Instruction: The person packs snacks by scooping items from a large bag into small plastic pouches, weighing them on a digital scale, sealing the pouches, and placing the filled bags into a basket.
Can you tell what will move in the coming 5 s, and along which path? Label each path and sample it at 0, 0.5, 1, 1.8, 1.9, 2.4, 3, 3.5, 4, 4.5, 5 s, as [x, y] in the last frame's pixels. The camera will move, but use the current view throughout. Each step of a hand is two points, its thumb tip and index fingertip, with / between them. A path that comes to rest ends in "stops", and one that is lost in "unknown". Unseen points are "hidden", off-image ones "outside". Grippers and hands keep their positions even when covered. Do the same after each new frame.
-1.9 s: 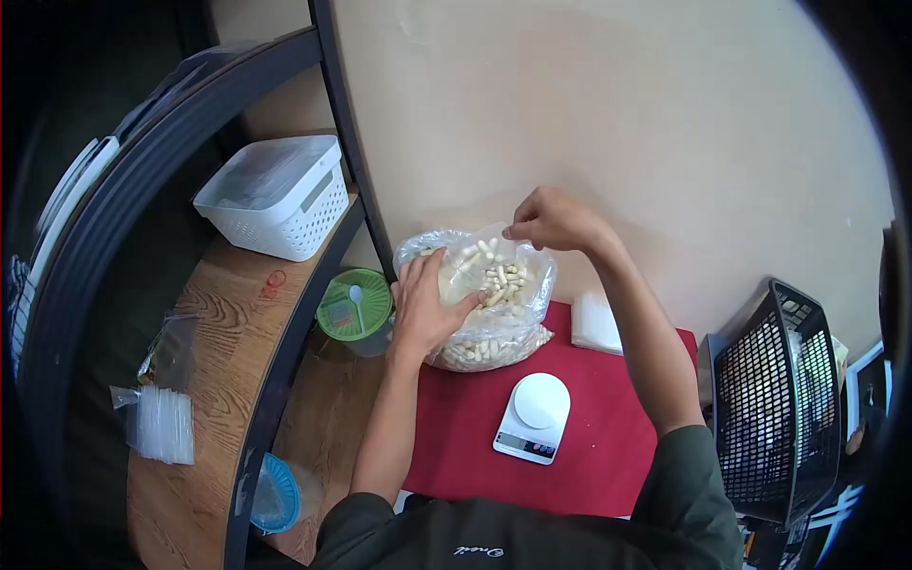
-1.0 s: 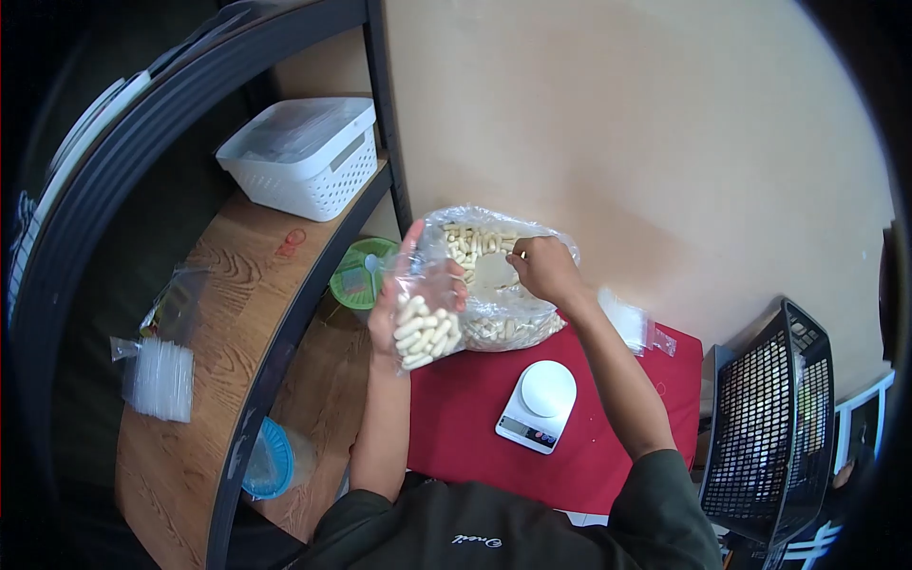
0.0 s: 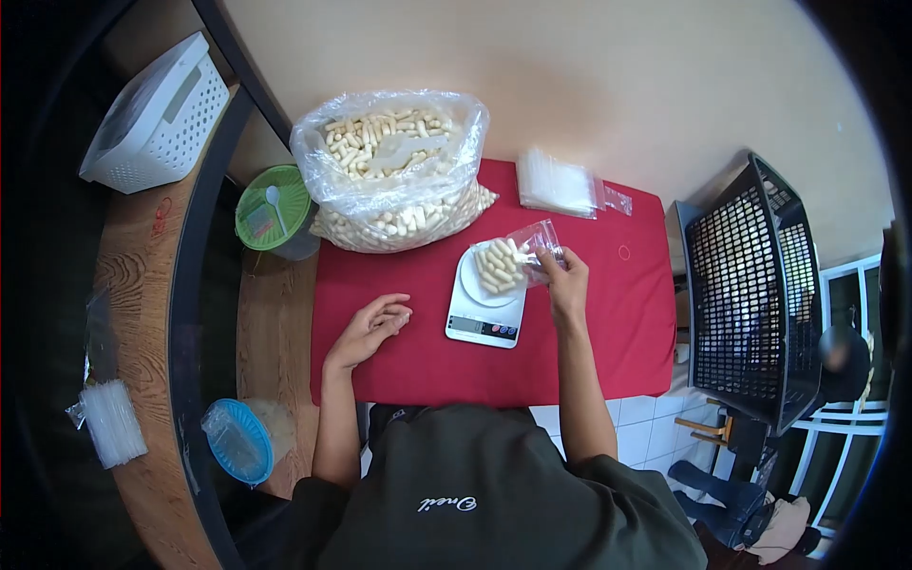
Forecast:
translucent plastic scoop: [399, 150] [399, 150] [399, 150] [399, 150] [399, 150] [390, 152] [381, 148] [373, 153] [404, 127] stops
small clear zip pouch: [513, 259] [507, 263] [507, 263] [524, 252] [508, 255] [373, 312] [328, 306] [307, 268] [305, 221] [342, 166] [343, 170]
left hand: [403, 319]/[408, 298] [393, 309]/[398, 303] [413, 292]/[411, 299] [542, 273]/[527, 211] [534, 279]/[507, 211] [361, 329]/[371, 248] [290, 307]/[302, 242] [311, 258]/[278, 206] [340, 215]/[280, 167] [368, 170]/[331, 106] [357, 172]/[337, 124]
right hand: [538, 251]/[537, 251] [573, 272]/[583, 265] [592, 286]/[591, 282] [607, 261]/[602, 254] [594, 224]/[591, 224] [419, 145]/[419, 136] [416, 145]/[410, 135] [398, 155]/[390, 140] [449, 130]/[446, 112] [456, 112]/[450, 90] [462, 115]/[451, 93]

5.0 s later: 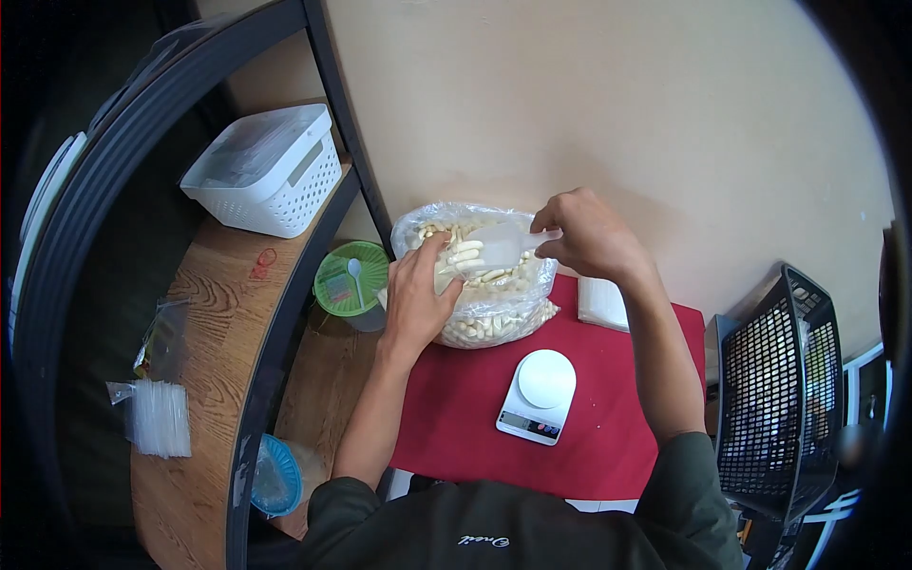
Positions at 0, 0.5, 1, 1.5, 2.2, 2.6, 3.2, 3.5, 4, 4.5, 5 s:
translucent plastic scoop: [493, 247] [492, 249] [503, 226] [488, 259] [467, 264] stops
small clear zip pouch: [440, 274] [442, 271] [442, 264] [412, 278] [540, 377] [559, 374] [561, 373] [561, 373] [559, 373] [553, 411] [540, 420]
left hand: [456, 280]/[446, 237] [452, 277]/[447, 244] [447, 271]/[439, 238] [439, 266]/[409, 216] [462, 359]/[486, 326] [456, 390]/[465, 369] [412, 380]/[428, 370] [415, 383]/[430, 372] [474, 406]/[477, 389] [546, 387]/[547, 383] [539, 398]/[539, 395]
right hand: [549, 250]/[542, 229] [549, 252]/[543, 230] [540, 247]/[547, 251] [508, 265]/[521, 263] [571, 361]/[578, 362] [588, 362]/[590, 363] [624, 371]/[634, 362] [618, 372]/[627, 364] [593, 372]/[596, 363] [594, 406]/[596, 402] [557, 411]/[560, 405]

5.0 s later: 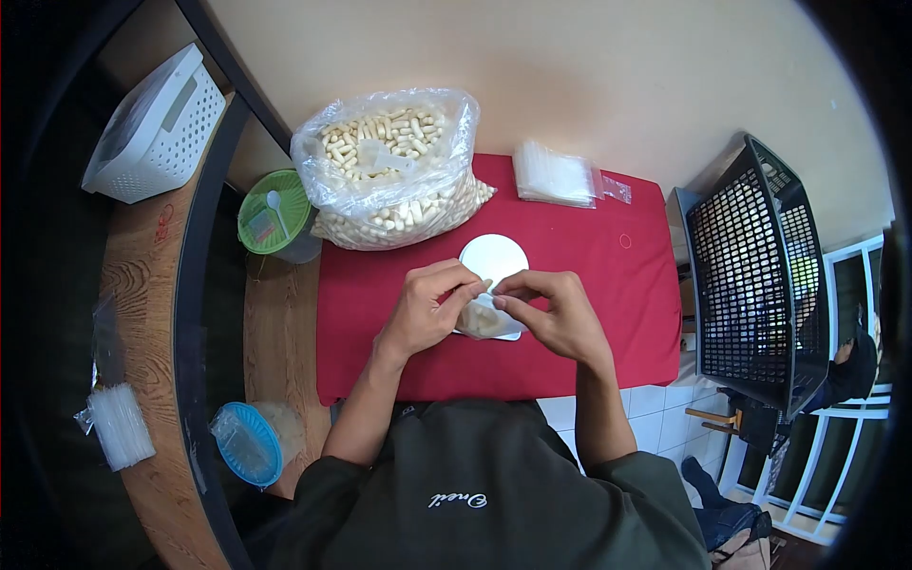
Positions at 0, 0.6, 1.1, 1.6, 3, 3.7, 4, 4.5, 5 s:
small clear zip pouch: [487, 312] [452, 324] [358, 354] [423, 369] [727, 380] [824, 217] [768, 184] hidden hidden
left hand: [478, 286]/[478, 282] [447, 284]/[438, 291] [354, 264]/[359, 293] [416, 328]/[425, 330] [519, 303]/[515, 314] [656, 300]/[647, 317] [647, 328]/[638, 339] [650, 319]/[640, 327] [525, 350]/[522, 361]
right hand: [502, 298]/[504, 290] [458, 310]/[463, 309] [492, 343]/[507, 340] [439, 356]/[432, 349] [756, 391]/[756, 373] [832, 208]/[830, 201] [778, 176]/[774, 169] [774, 151]/[787, 157] [594, 183]/[603, 192]

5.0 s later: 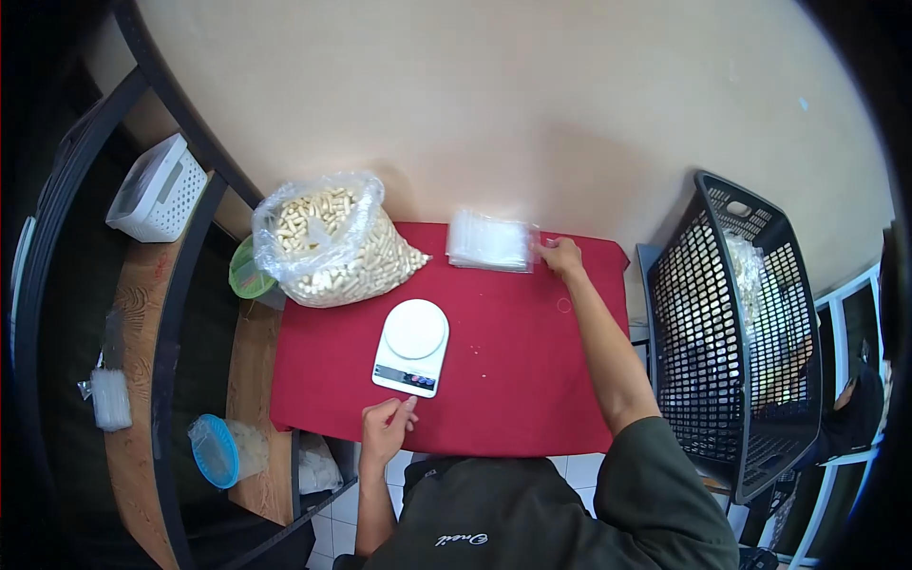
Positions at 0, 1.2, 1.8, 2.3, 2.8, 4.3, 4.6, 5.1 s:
small clear zip pouch: [496, 242] [352, 333] [339, 348] [346, 371] [341, 377] [335, 374] [337, 346] [351, 360]
left hand: [413, 404]/[412, 415] [353, 362]/[325, 275] [367, 385]/[346, 299] [372, 404]/[352, 308] [368, 415]/[357, 320] [332, 356]/[356, 336] [320, 349]/[321, 335] [356, 369]/[356, 349]
right hand: [531, 246]/[544, 255] [384, 361]/[387, 352] [355, 354]/[356, 351] [362, 360]/[361, 361] [360, 364]/[356, 368] [370, 359]/[373, 356] [379, 353]/[380, 352] [366, 356]/[363, 357]

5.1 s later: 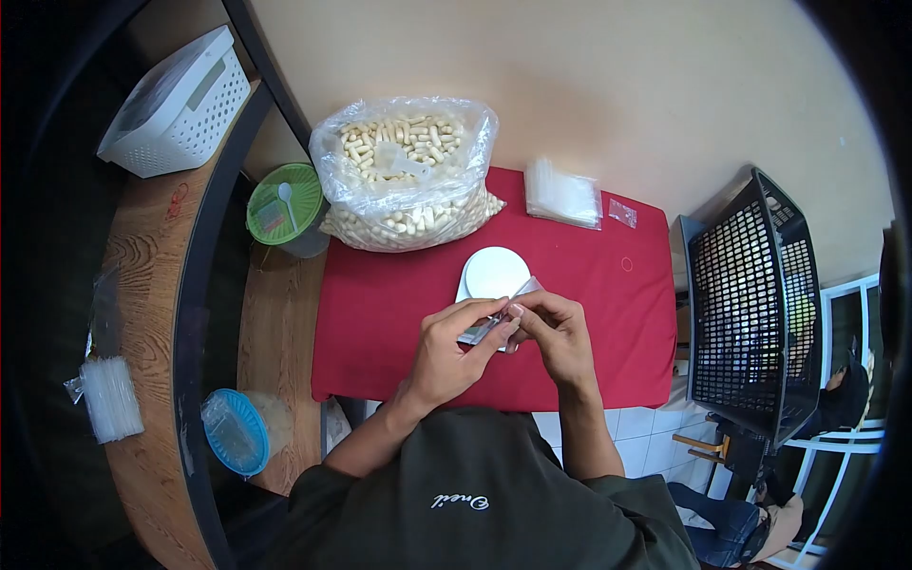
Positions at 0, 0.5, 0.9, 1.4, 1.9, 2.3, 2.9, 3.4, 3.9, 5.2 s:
translucent plastic scoop: [393, 161] [393, 161] [393, 161] [393, 161] [393, 161] [393, 161] [386, 154] [399, 160] [399, 174] [392, 116]
small clear zip pouch: [494, 315] [471, 309] [418, 299] [429, 307] [417, 323] [395, 313] [362, 288] [376, 281] [383, 280] [339, 146]
left hand: [507, 326]/[505, 302] [486, 319]/[479, 328] [456, 302]/[447, 314] [351, 293]/[354, 298] [392, 330]/[351, 301] [427, 328]/[398, 269] [379, 274]/[347, 242] [381, 263]/[360, 233] [392, 274]/[368, 231] [361, 158]/[317, 117]
right hand: [515, 310]/[505, 311] [497, 319]/[499, 324] [478, 303]/[484, 297] [474, 320]/[466, 302] [454, 335]/[454, 307] [410, 325]/[415, 302] [412, 154]/[409, 143] [431, 146]/[427, 146] [416, 159]/[414, 163] [437, 94]/[449, 108]

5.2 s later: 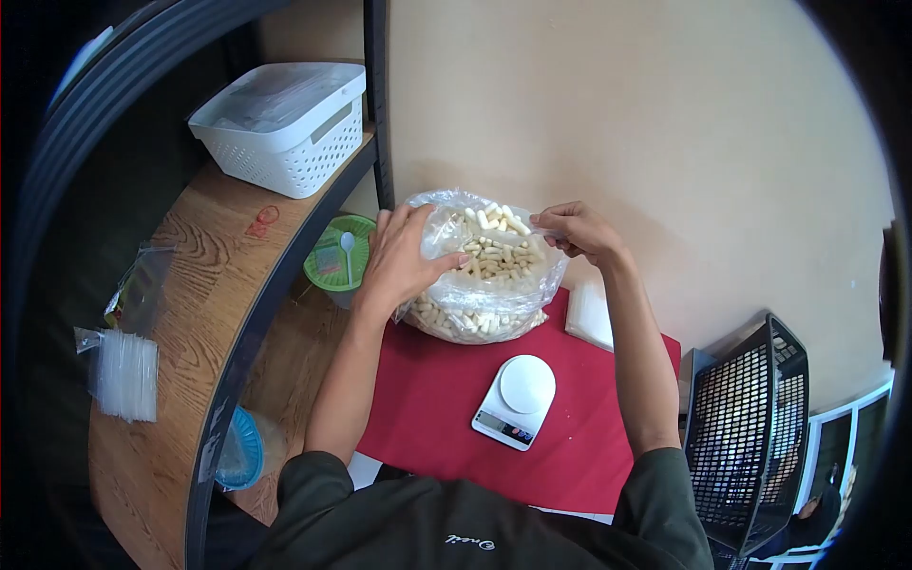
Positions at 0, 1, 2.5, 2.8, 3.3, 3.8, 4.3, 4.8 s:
translucent plastic scoop: [489, 224] [482, 227] [464, 258] [465, 255] [501, 224] [499, 222] [491, 267] [528, 282]
small clear zip pouch: [440, 238] [458, 233] [416, 318] [412, 318] [426, 249] [469, 240] [439, 305] [522, 449]
left hand: [457, 257]/[427, 202] [494, 257]/[470, 205] [398, 290]/[393, 267] [407, 290]/[401, 271] [447, 261]/[417, 216] [496, 257]/[466, 208] [449, 304]/[424, 225] [523, 434]/[550, 380]
right hand: [534, 218]/[540, 234] [496, 213]/[495, 212] [486, 257]/[481, 259] [485, 253]/[487, 260] [536, 221]/[542, 236] [540, 213]/[545, 213] [519, 259]/[521, 245] [532, 437]/[540, 423]

